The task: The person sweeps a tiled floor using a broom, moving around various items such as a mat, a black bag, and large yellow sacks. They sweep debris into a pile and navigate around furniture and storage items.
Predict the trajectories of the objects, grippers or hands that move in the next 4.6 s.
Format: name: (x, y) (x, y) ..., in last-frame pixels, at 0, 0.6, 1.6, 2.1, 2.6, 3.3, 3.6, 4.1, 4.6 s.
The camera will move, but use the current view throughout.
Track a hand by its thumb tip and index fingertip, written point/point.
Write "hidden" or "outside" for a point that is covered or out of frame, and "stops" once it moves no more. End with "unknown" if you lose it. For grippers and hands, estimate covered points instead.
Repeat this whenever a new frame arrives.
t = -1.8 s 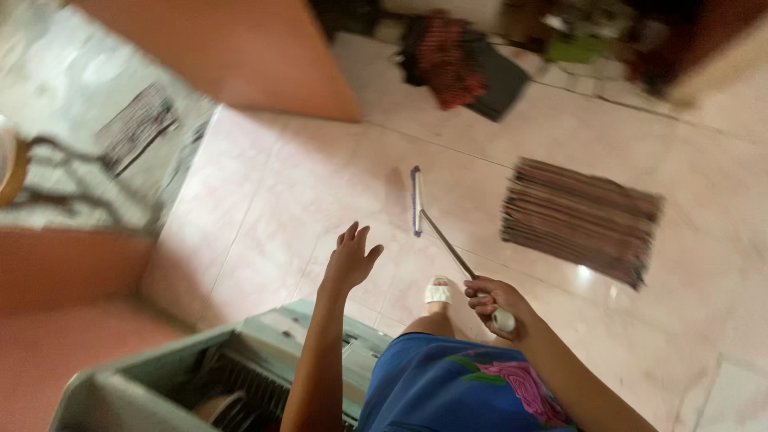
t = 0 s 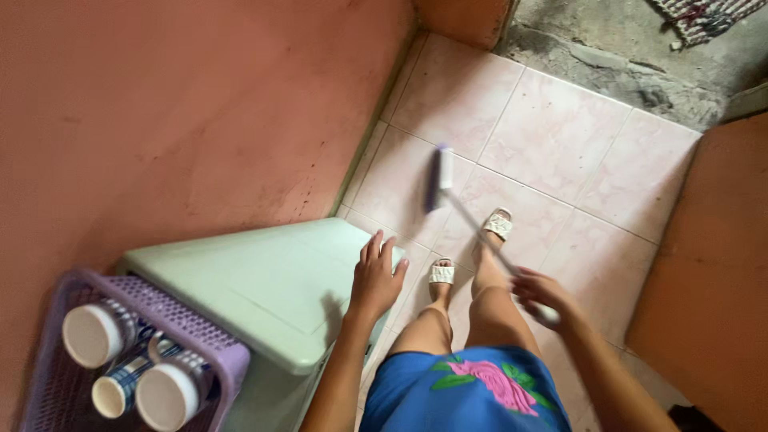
broom with purple bristles and metal handle: (473, 223) (493, 146) (572, 210) (613, 102) (612, 282) outside (711, 195) (719, 240) (586, 376)
left hand: (407, 265)/(393, 241) (464, 175)/(452, 150) (508, 44)/(521, 23) (589, 75)/(608, 58) outside outside outside outside outside
right hand: (519, 283)/(514, 271) (506, 202)/(504, 189) (537, 249)/(542, 247) (580, 137)/(582, 139) (566, 287)/(560, 289) (739, 106)/(733, 116) (663, 206)/(656, 212) (675, 211)/(670, 217) (551, 348)/(548, 351)

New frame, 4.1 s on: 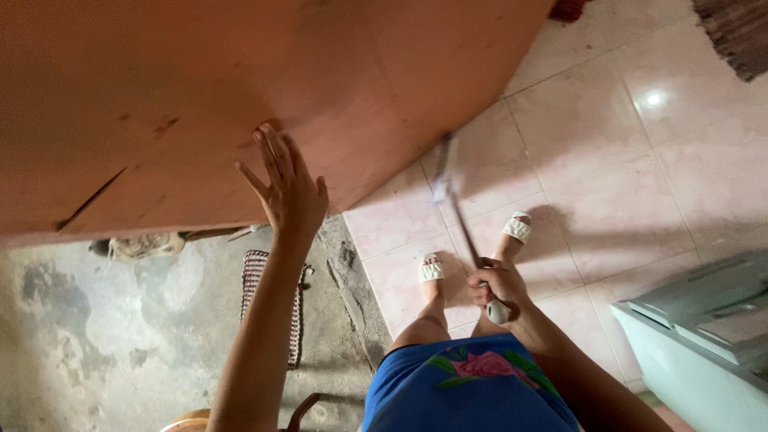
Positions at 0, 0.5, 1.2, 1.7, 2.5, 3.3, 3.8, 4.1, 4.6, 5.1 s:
broom with purple bristles and metal handle: (463, 228) (621, 170) (618, 112) (727, 61) outside outside outside outside outside outside
left hand: (318, 174)/(298, 128) (460, 69)/outside (587, 28)/outside (630, 3)/outside outside outside outside outside outside outside
right hand: (477, 273)/(481, 269) (638, 222)/(632, 209) (649, 152)/(633, 148) (698, 107)/(709, 101) (747, 12)/(726, 18) outside outside outside outside outside

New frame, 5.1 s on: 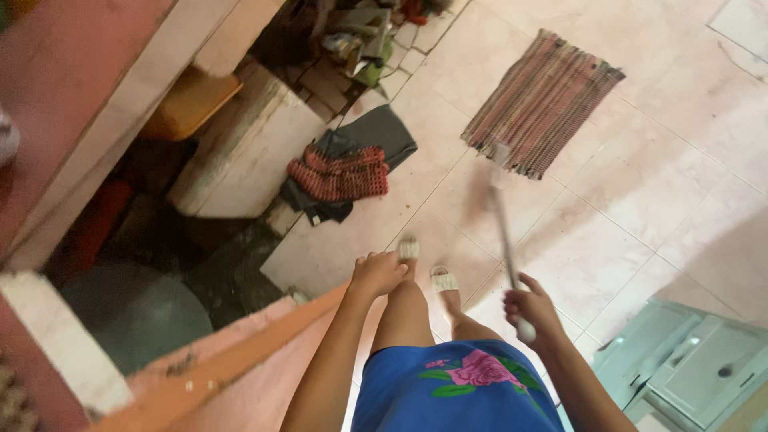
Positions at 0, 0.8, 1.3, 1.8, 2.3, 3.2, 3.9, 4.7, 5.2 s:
broom with purple bristles and metal handle: (505, 236) (547, 216) (445, 98) outside (467, 7) outside outside (619, 264) (608, 115)
left hand: (405, 267)/(394, 264) (381, 157)/(374, 155) (401, 108)/(393, 113) (435, 57)/(423, 63) outside/(444, 1) outside outside outside outside
right hand: (508, 294)/(518, 273) (527, 255)/(543, 245) (472, 144)/(472, 133) (559, 26)/(556, 21) (504, 23)/(493, 26) outside outside (563, 235)/(553, 251) (575, 111)/(570, 112)

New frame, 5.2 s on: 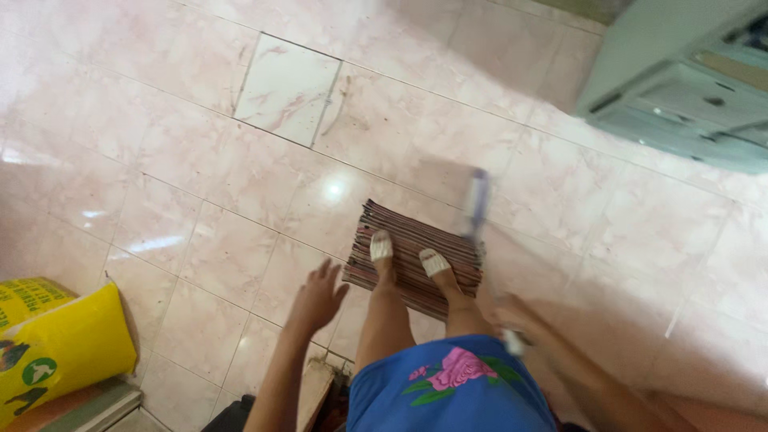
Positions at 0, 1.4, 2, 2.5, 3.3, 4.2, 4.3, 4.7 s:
broom with purple bristles and metal handle: (490, 274) (374, 160) (510, 111) (495, 56) outside (322, 38) (310, 15) outside
left hand: (347, 286)/(337, 264) (306, 200)/(302, 184) (348, 113)/(339, 100) (389, 74)/(381, 63) outside (283, 54)/(272, 56) (285, 49)/(273, 54) outside/(292, 0)
right hand: (501, 311)/(503, 315) (402, 209)/(404, 196) (516, 141)/(522, 146) (535, 101)/(535, 97) (421, 15)/(422, 14) (362, 39)/(359, 45) (356, 15)/(351, 19) outside

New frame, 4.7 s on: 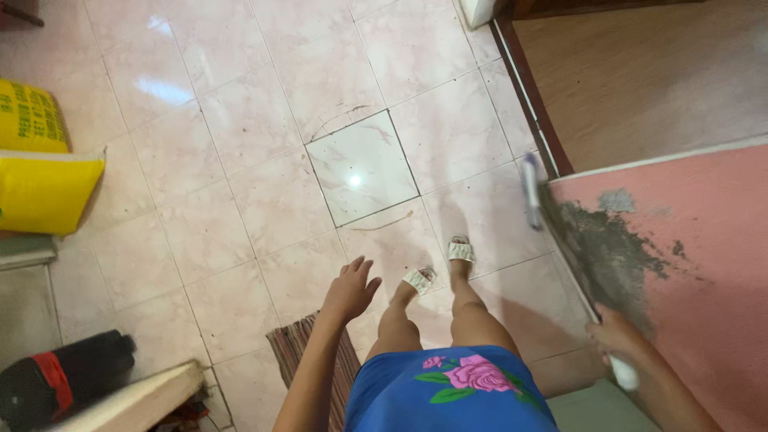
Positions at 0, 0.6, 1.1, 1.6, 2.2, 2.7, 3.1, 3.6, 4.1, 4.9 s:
broom with purple bristles and metal handle: (570, 266) (516, 200) (538, 176) (555, 160) (546, 153) (486, 139) (439, 167) (489, 91) (505, 50) outside
left hand: (379, 280)/(370, 261) (402, 274)/(389, 257) (380, 231)/(367, 217) (359, 159)/(351, 146) (355, 164)/(348, 153) (356, 167)/(349, 156) (347, 175)/(338, 163) (358, 169)/(349, 158) (401, 112)/(383, 108) (423, 70)/(405, 71)
right hand: (584, 328)/(591, 311) (557, 254)/(550, 229) (536, 220)/(540, 216) (576, 212)/(580, 190) (558, 196)/(566, 182) (523, 196)/(525, 182) (454, 205)/(449, 198) (532, 135)/(533, 122) (521, 83)/(524, 88) outside

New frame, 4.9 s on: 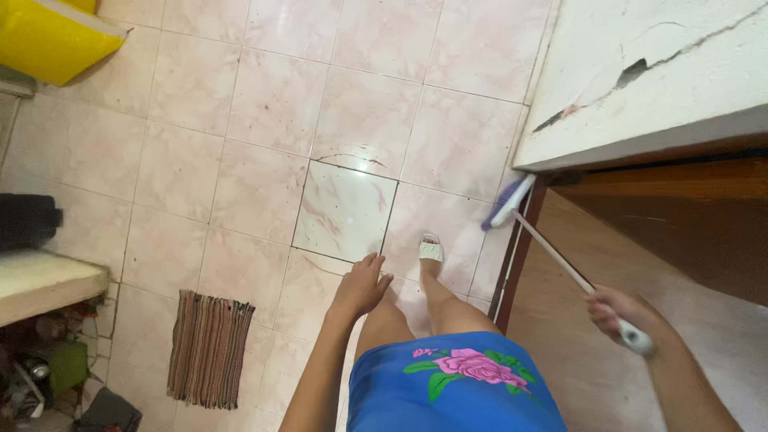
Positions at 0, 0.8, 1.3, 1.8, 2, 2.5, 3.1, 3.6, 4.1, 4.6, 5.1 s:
broom with purple bristles and metal handle: (553, 252) (526, 243) (519, 249) (432, 242) (372, 298) (354, 287) (304, 351) (272, 380) (246, 245) (162, 369) (175, 252)
left hand: (390, 277)/(381, 257) (388, 277)/(381, 256) (378, 282)/(370, 262) (356, 306)/(345, 291) (351, 316)/(343, 303) (325, 397)/(315, 389) outside/(293, 429) outside (205, 412)/(206, 404) (158, 428)/(159, 421) outside/(118, 429)
right hand: (591, 294)/(597, 296) (555, 279)/(558, 285) (534, 277)/(538, 282) (466, 288)/(462, 263) (419, 326)/(413, 310) (387, 281)/(385, 279) (337, 366)/(337, 355) (293, 359)/(293, 359) (275, 269)/(273, 253) (183, 359)/(188, 356) (197, 278)/(201, 259)

